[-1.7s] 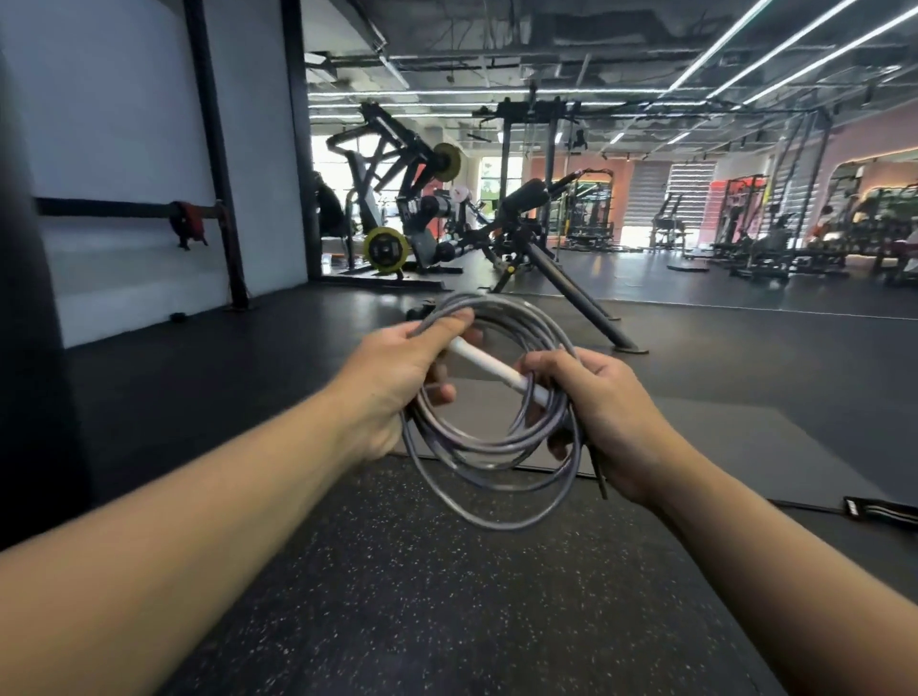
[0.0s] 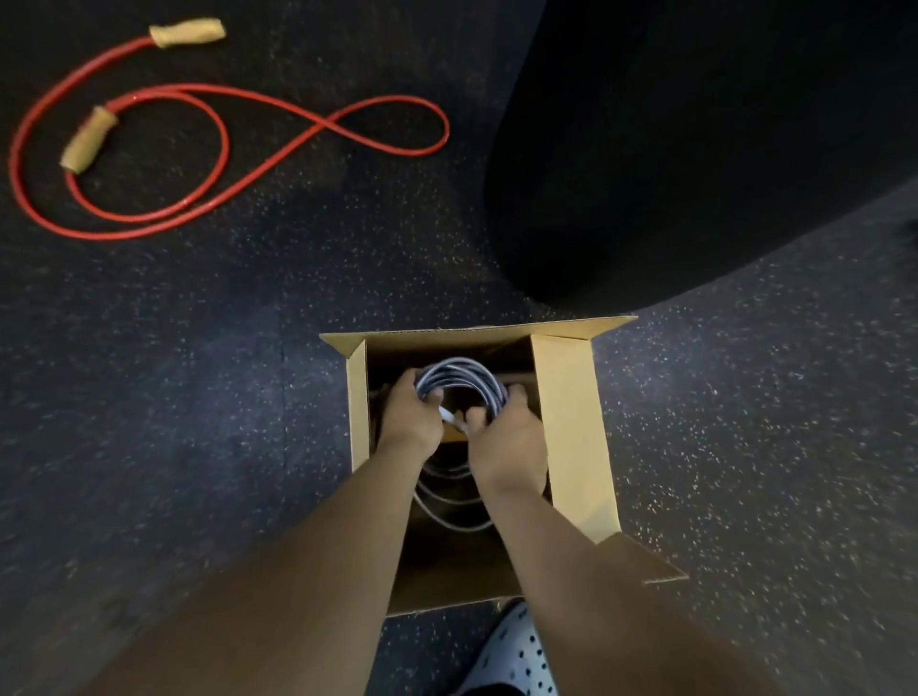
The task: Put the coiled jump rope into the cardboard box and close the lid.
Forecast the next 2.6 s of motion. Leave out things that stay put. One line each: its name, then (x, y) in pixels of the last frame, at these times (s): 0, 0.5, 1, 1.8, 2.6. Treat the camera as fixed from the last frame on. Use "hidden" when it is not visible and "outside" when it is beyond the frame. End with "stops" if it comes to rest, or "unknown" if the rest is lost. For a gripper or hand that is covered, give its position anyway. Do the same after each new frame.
gray jump rope with white handles: (460, 423) (469, 420) (478, 416) stops

